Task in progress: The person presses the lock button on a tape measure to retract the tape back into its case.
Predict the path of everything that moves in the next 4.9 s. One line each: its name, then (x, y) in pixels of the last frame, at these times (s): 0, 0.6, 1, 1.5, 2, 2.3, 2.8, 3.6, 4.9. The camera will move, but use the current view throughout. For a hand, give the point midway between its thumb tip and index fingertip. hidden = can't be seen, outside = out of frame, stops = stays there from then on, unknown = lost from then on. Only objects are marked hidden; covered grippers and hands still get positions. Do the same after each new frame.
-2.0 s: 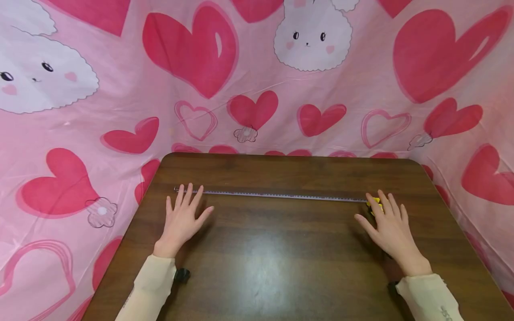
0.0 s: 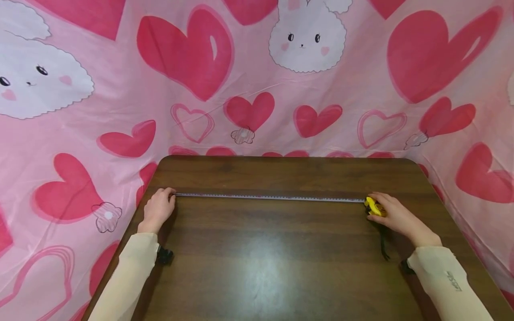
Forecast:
yellow and black tape measure: (373, 207) (374, 209) (378, 210) (383, 208) (384, 209) (383, 209) (384, 209) (381, 208) (380, 208)
right hand: (371, 208) (372, 216) (375, 218) (382, 218) (382, 220) (381, 220) (382, 221) (379, 210) (377, 210)

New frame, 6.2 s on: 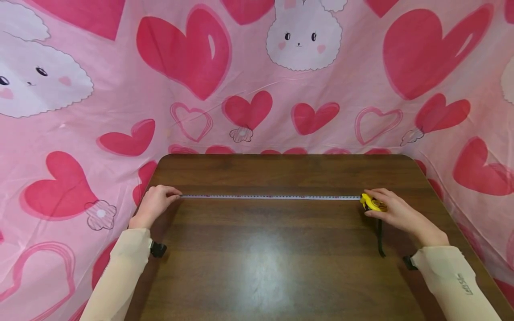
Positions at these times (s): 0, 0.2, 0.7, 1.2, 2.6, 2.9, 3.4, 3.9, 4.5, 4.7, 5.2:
yellow and black tape measure: (371, 203) (370, 203) (371, 204) (369, 204) (362, 204) (361, 204) (359, 204) (356, 204) (351, 205) stops
left hand: (178, 197) (178, 197) (179, 197) (182, 197) (190, 198) (192, 199) (193, 200) (195, 200) (198, 200) stops
right hand: (368, 205) (367, 205) (367, 206) (366, 205) (359, 205) (358, 206) (356, 205) (352, 206) (347, 205) stops

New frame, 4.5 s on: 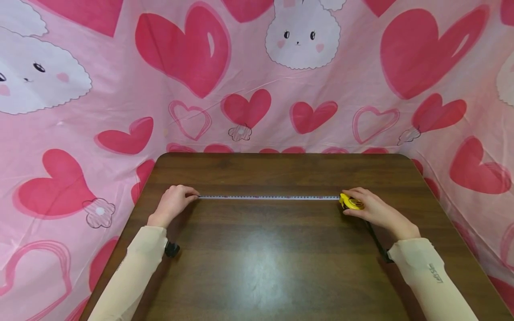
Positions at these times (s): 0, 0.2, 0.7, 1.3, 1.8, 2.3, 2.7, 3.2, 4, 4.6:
yellow and black tape measure: (349, 202) (348, 203) (346, 205) (343, 205) (341, 206) (338, 205) (335, 205) (333, 206) (329, 205) (326, 205)
left hand: (196, 198) (197, 199) (199, 199) (201, 199) (205, 199) (208, 199) (210, 198) (212, 198) (214, 199) (217, 198)
right hand: (345, 204) (345, 204) (342, 205) (339, 206) (336, 206) (333, 206) (331, 206) (328, 206) (325, 206) (321, 206)

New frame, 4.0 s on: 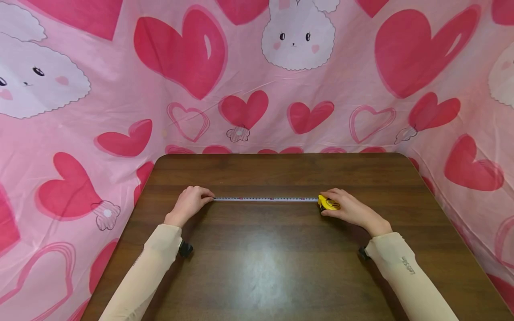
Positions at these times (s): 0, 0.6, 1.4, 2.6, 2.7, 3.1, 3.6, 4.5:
yellow and black tape measure: (327, 204) (324, 204) (320, 203) (319, 204) (318, 204) (316, 204) (314, 204) (311, 205)
left hand: (212, 200) (215, 198) (217, 198) (223, 200) (223, 200) (225, 200) (227, 201) (233, 201)
right hand: (322, 205) (319, 205) (316, 204) (313, 205) (313, 205) (311, 205) (309, 206) (306, 207)

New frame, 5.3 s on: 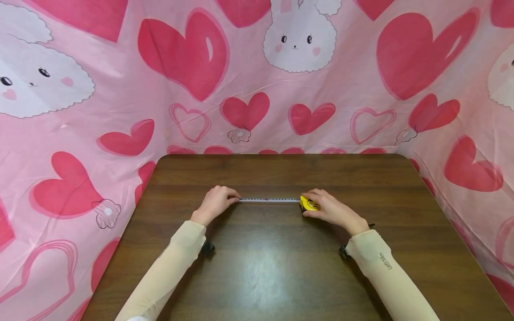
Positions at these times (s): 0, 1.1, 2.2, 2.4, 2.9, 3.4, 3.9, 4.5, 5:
yellow and black tape measure: (309, 205) (306, 205) (304, 206) (303, 206) (302, 207) (300, 206) (298, 206) (295, 206) (293, 206)
left hand: (239, 200) (246, 201) (253, 202) (255, 202) (259, 204) (264, 203) (267, 203) (272, 202) (274, 202)
right hand: (304, 207) (301, 207) (298, 208) (298, 208) (296, 208) (294, 209) (292, 208) (289, 208) (286, 208)

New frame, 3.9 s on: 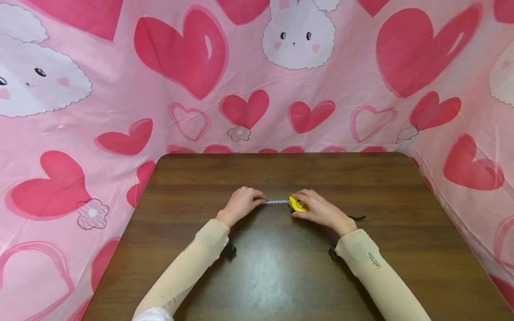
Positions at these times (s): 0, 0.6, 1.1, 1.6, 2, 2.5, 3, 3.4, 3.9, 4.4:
yellow and black tape measure: (298, 205) (295, 205) (293, 205) (290, 205) (289, 205) (287, 206) (287, 207) (298, 205) (324, 199) (337, 197)
left hand: (266, 202) (271, 202) (274, 201) (277, 200) (278, 200) (279, 200) (280, 200) (271, 200) (244, 200) (224, 197)
right hand: (292, 208) (289, 207) (286, 208) (284, 208) (282, 208) (281, 209) (281, 210) (292, 207) (319, 199) (333, 197)

